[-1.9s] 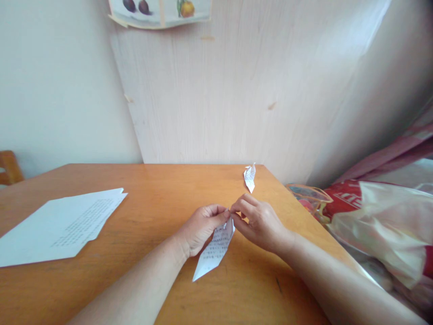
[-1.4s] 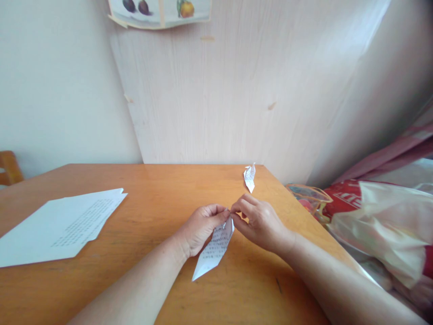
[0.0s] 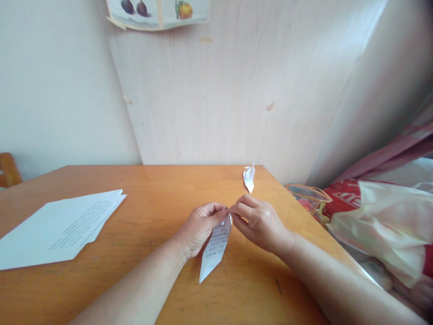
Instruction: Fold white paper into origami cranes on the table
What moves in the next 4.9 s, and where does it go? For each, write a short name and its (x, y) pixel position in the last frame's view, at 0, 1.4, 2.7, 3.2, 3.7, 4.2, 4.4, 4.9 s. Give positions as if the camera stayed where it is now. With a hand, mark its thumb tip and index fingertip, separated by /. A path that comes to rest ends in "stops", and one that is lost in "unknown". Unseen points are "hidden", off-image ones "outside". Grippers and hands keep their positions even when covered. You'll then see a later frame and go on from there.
white paper crane with handwriting: (216, 245) (217, 244) (221, 238) (220, 238) (226, 232) stops
left hand: (230, 211)/(228, 216) (231, 211)/(230, 215) (227, 210)/(227, 208) (226, 212)/(228, 209) (222, 220)/(228, 214) (223, 221)/(229, 217) stops
right hand: (234, 215)/(232, 218) (236, 213)/(236, 217) (227, 219)/(227, 219) (225, 221)/(230, 224) (229, 226)/(230, 224) (228, 226)/(229, 227) stops

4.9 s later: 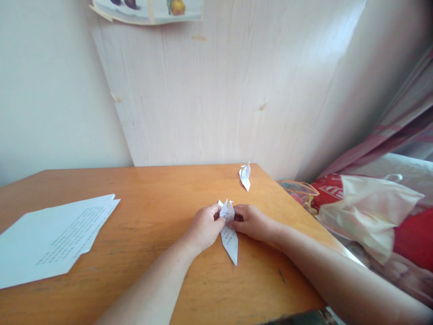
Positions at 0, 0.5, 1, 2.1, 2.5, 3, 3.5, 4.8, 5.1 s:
left hand: (227, 219)/(230, 216) (227, 214)/(229, 212) (218, 212)/(220, 210) (222, 210)/(223, 210) (224, 211)/(224, 212) (228, 212)/(226, 213) (228, 211)/(225, 215) (223, 207)/(221, 213) (221, 206)/(220, 214)

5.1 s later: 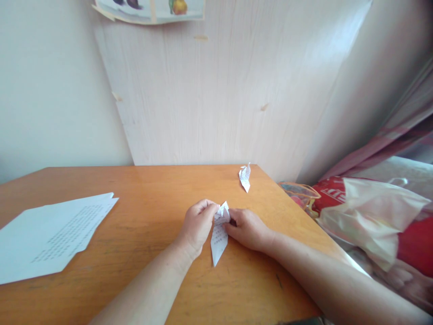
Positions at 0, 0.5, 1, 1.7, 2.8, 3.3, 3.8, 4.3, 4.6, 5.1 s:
left hand: (219, 207)/(218, 215) (218, 210)/(214, 215) (219, 209)/(218, 211) (217, 203)/(214, 212) (223, 220)/(224, 212) (222, 226)/(227, 217) (220, 226)/(225, 218) (224, 223)/(227, 217) (224, 222)/(227, 219) (223, 223)/(227, 221)

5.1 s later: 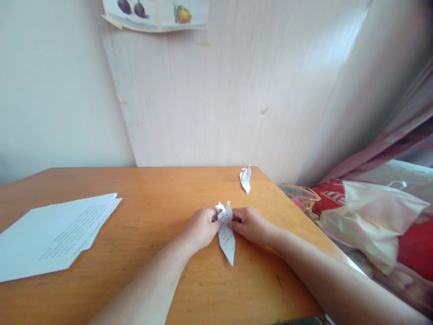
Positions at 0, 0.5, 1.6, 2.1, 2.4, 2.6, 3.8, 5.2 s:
white paper crane with handwriting: (226, 231) (225, 228) (224, 223) (226, 227) (226, 226) (225, 225) (225, 212) (246, 169)
white paper crane: (246, 180) (246, 180) (246, 180) (248, 173) (253, 169) stops
left hand: (224, 224)/(228, 222) (223, 221)/(228, 218) (221, 217)/(223, 218) (221, 220)/(224, 219) (221, 220)/(225, 220) (221, 220)/(224, 220) (220, 217)/(220, 209) (221, 217)/(220, 217)
right hand: (233, 225)/(233, 228) (233, 223)/(235, 224) (241, 195)/(241, 198) (245, 187)/(243, 190) (251, 183)/(249, 183) unknown

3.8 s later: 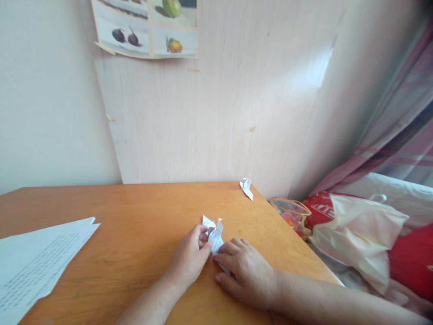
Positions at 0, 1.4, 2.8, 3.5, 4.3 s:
white paper crane with handwriting: (215, 237) (238, 185) stops
left hand: (210, 242)/(211, 232) (211, 242)/(211, 241) stops
right hand: (219, 279)/(220, 270) (235, 200)/(238, 201) (248, 195)/(247, 193) (242, 197)/(242, 196) (236, 200)/(239, 205)

